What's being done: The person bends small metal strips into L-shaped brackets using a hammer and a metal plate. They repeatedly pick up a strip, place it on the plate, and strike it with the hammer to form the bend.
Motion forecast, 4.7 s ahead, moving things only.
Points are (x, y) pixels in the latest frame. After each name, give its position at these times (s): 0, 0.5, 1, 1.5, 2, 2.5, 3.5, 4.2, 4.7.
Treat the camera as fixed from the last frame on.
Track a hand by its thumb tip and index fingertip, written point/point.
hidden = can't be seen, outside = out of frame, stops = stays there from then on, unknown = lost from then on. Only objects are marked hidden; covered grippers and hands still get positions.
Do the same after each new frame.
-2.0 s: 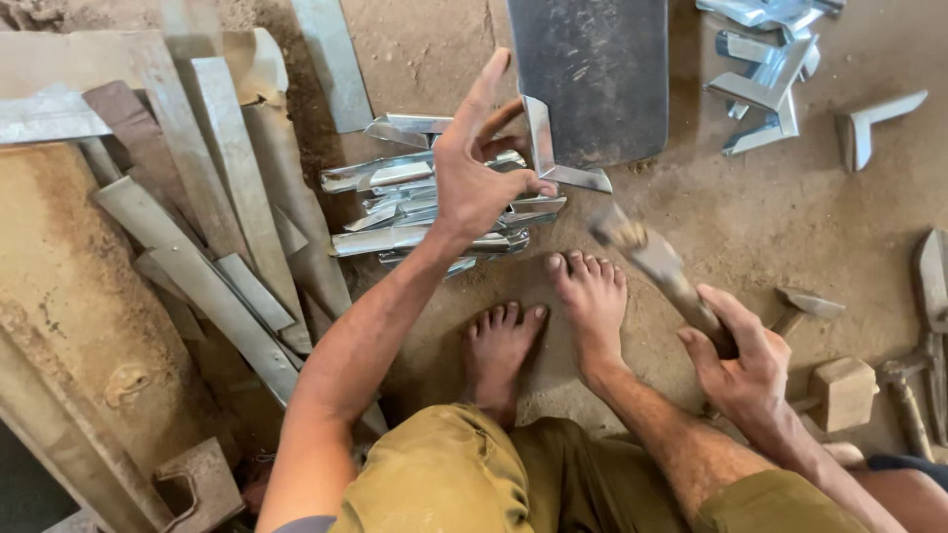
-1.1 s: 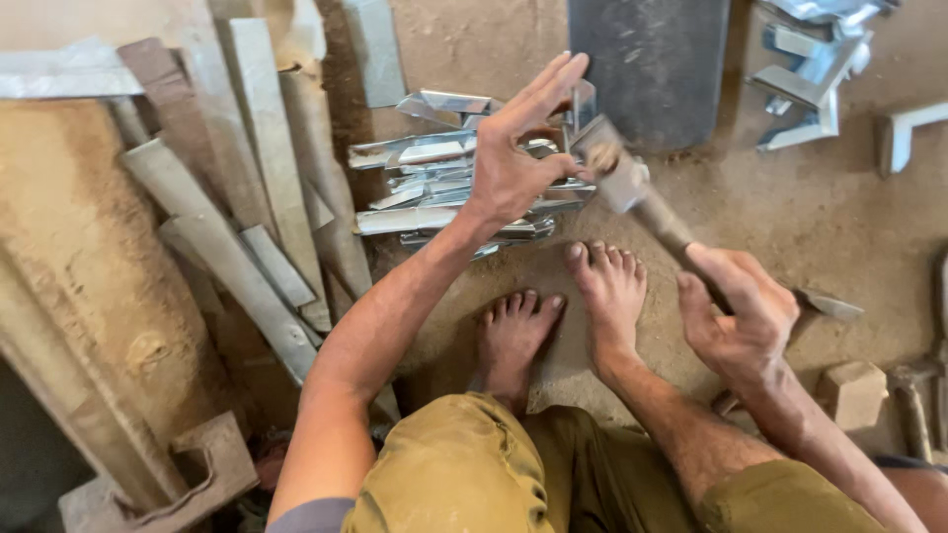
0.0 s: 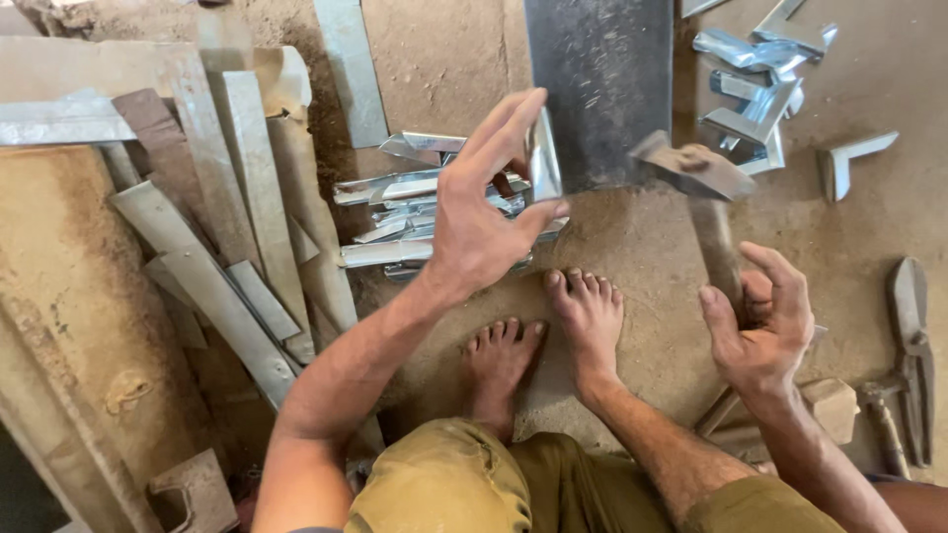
hammer with wooden handle: (713, 234) (744, 203) (746, 204) (667, 147) (643, 216) (658, 213) (706, 175) (696, 279) (683, 267)
shiny metal bracket strip: (544, 155) (604, 102) (570, 124) (585, 125) (600, 121) (597, 127) (603, 119) (620, 114) (584, 117)
left hand: (572, 204)/(545, 89) (642, 159)/(623, 33) (583, 220)/(568, 89) (579, 212)/(595, 19) (575, 211)/(607, 20) (599, 113)/(568, 64) (594, 200)/(618, 22) (592, 200)/(623, 8) (555, 189)/(597, 27)
right hand: (704, 285)/(742, 245) (760, 294)/(799, 235) (767, 292)/(804, 226) (690, 222)/(711, 169) (679, 256)/(693, 229) (719, 280)/(724, 254) (714, 234)/(753, 193) (581, 288)/(574, 263) (686, 295)/(718, 264)

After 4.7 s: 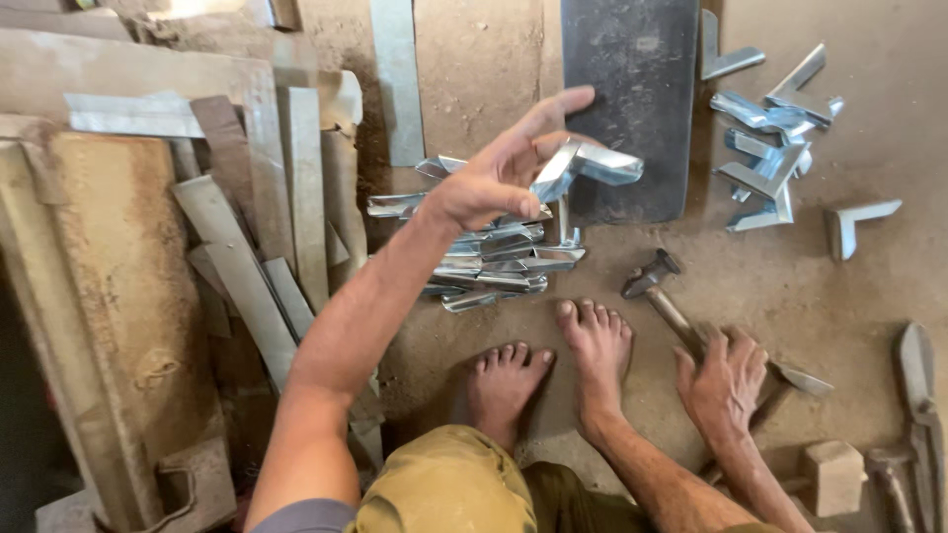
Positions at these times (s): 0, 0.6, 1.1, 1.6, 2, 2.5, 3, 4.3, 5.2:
hammer with wooden handle: (677, 318) (721, 255) (687, 184) (654, 283) (632, 281) (673, 288) (633, 282) (657, 315) (686, 330)
shiny metal bracket strip: (578, 163) (603, 167) (606, 169) (558, 166) (566, 185) (562, 187) (566, 188) (739, 266) (739, 266)
left hand: (545, 225)/(595, 88) (604, 251)/(608, 77) (592, 243)/(605, 94) (580, 225)/(575, 166) (584, 229)/(555, 145) (583, 232)/(576, 163) (604, 228)/(580, 140) (550, 177)/(580, 159) (567, 244)/(586, 228)
right hand: (679, 347)/(711, 318) (735, 335)/(772, 299) (722, 278)/(737, 229) (695, 353)/(710, 313) (673, 334)/(680, 297) (706, 357)/(724, 321) (680, 336)/(687, 301) (657, 354)/(660, 336) (600, 325)/(620, 286)

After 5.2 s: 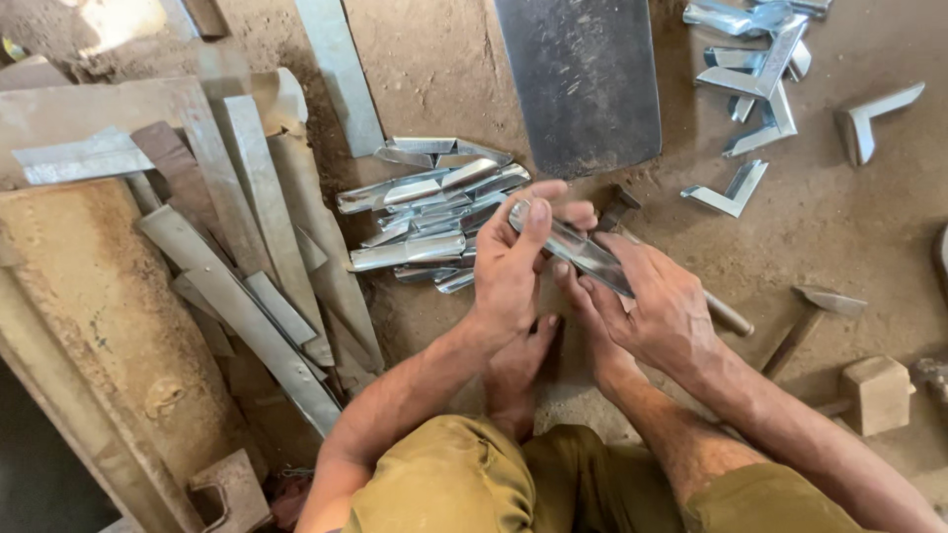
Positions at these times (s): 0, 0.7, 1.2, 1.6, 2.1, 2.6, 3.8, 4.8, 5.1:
hammer with wooden handle: (674, 274) (674, 274) (653, 256) (662, 257) (620, 213) (617, 229) (765, 228) (748, 180) (742, 154)
shiny metal bracket strip: (573, 249) (606, 283) (566, 218) (545, 161) (538, 147) (540, 151) (543, 122) (566, 170) (579, 107)
left hand: (537, 205)/(558, 184) (590, 331)/(617, 234) (582, 238)/(526, 155) (561, 191)/(526, 85) (572, 195)/(533, 86) (557, 182)/(534, 83) (563, 158)/(541, 63) (594, 230)/(579, 112) (590, 208)/(557, 34)
right hand: (588, 282)/(601, 239) (602, 306)/(595, 296) (670, 293)/(691, 269) (691, 318)/(714, 282) (666, 279)/(676, 241) (666, 280)/(671, 240) (729, 278)/(782, 235) (772, 267)/(801, 188) (765, 238)/(802, 180)

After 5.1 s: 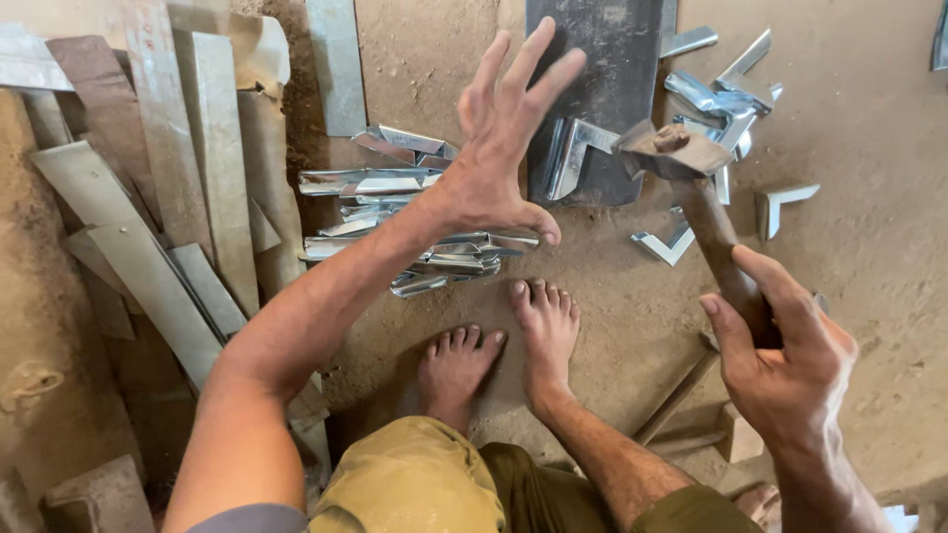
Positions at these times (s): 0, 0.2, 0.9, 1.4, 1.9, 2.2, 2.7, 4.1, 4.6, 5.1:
hammer with wooden handle: (709, 225) (696, 212) (659, 174) (669, 227) (679, 220) (646, 240) (691, 195) (655, 263) (642, 280) (616, 276)
shiny metal bracket strip: (575, 148) (573, 150) (568, 153) (569, 153) (568, 152) (575, 153) (558, 163) (506, 225) (507, 192) (513, 189)
left hand: (562, 243)/(573, 77) (561, 237)/(583, 66) (560, 244)/(587, 46) (551, 231)/(595, 67) (582, 221)/(586, 54) (561, 234)/(596, 67) (555, 233)/(584, 68) (523, 249)/(528, 208) (544, 229)/(552, 200) (558, 230)/(542, 138)
right hand: (710, 299)/(751, 257) (684, 273)/(724, 230) (661, 261)/(686, 219) (674, 264)/(691, 252) (686, 257)/(700, 254) (645, 268)/(666, 254) (666, 255)/(684, 204) (654, 319)/(672, 285) (639, 334)/(652, 304) (630, 319)/(629, 289)

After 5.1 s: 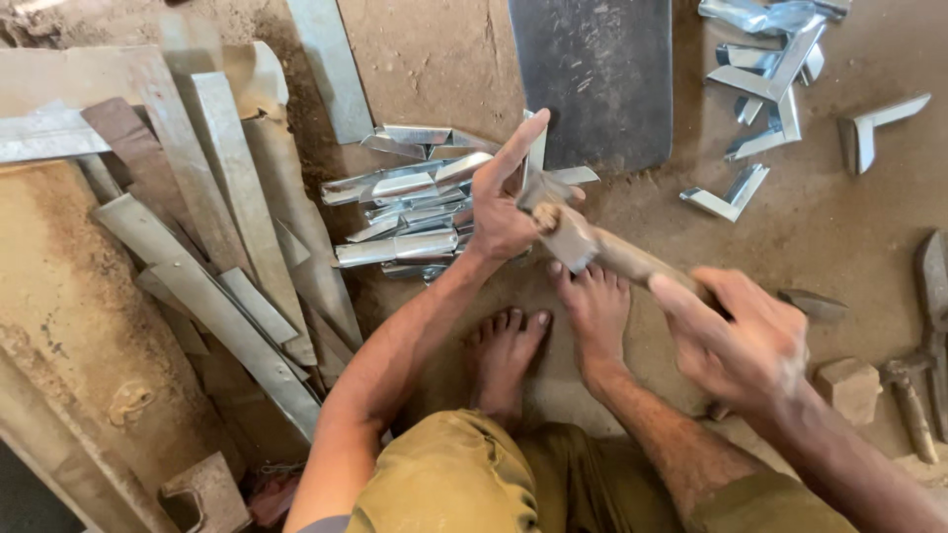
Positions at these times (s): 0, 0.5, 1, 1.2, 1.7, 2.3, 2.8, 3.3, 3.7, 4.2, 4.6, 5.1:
hammer with wooden handle: (625, 259) (664, 249) (632, 257) (649, 261) (657, 280) (657, 280) (657, 280) (657, 280) (636, 264) (613, 253) (601, 236) (746, 240)
shiny metal bracket strip: (539, 160) (517, 149) (632, 134) (721, 34) stops
shiny metal bracket strip: hidden hidden hidden hidden (443, 147) (571, 243) (598, 248) (605, 288) (555, 178) (542, 140) (540, 144) (555, 66)
left hand: (579, 203)/(547, 106) (522, 169)/(490, 99) (558, 120)/(567, 24) (469, 114)/(464, 48) (439, 163)/(428, 132) (549, 199)/(569, 197) (620, 304)/(617, 207) (589, 328)/(612, 240) (561, 205)/(522, 109) (542, 182)/(535, 73) (559, 191)/(535, 72) (582, 129)/(566, 17)
right hand: (670, 293)/(659, 263) (695, 293)/(706, 265) (639, 302)/(640, 279) (653, 282)/(656, 260) (615, 257)/(610, 226) (583, 278)/(597, 231) (591, 283)/(597, 268) (610, 310)/(589, 317) (649, 287)/(670, 268) (650, 291)/(669, 253) (646, 278)/(657, 241) (719, 278)/(773, 236)

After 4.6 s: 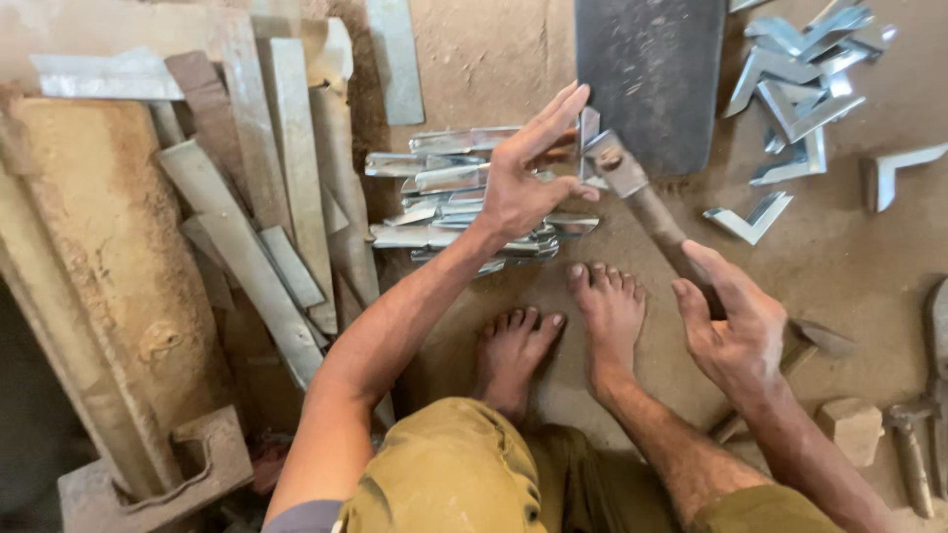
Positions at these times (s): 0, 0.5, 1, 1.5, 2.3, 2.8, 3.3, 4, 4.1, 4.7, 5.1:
hammer with wooden handle: (655, 218) (791, 242) (808, 211) (790, 193) (722, 95) (708, 194) (791, 191) (700, 183) (739, 166) (755, 95) (790, 154)
shiny metal bracket strip: (590, 141) (619, 64) (635, 150) (609, 95) (624, 96) (632, 96) (616, 119) (643, 99) (621, 112) (633, 104) (548, 158)
left hand: (600, 190)/(597, 70) (634, 129)/(638, 17) (668, 199)/(668, 85) (620, 207)/(616, 51) (610, 198)/outside (603, 206)/outside (663, 119)/outside (622, 202)/outside (621, 203)/(651, 2) (613, 200)/outside (604, 212)/(586, 130)
right hand: (674, 285)/(690, 248) (745, 294)/(803, 257) (795, 320)/(844, 250) (804, 306)/(855, 241) (728, 211)/(759, 150) (711, 254)/(734, 220) (766, 250)/(803, 222) (709, 248)/(733, 218) (711, 241)/(743, 202) (732, 222)/(771, 154) (774, 250)/(813, 193)

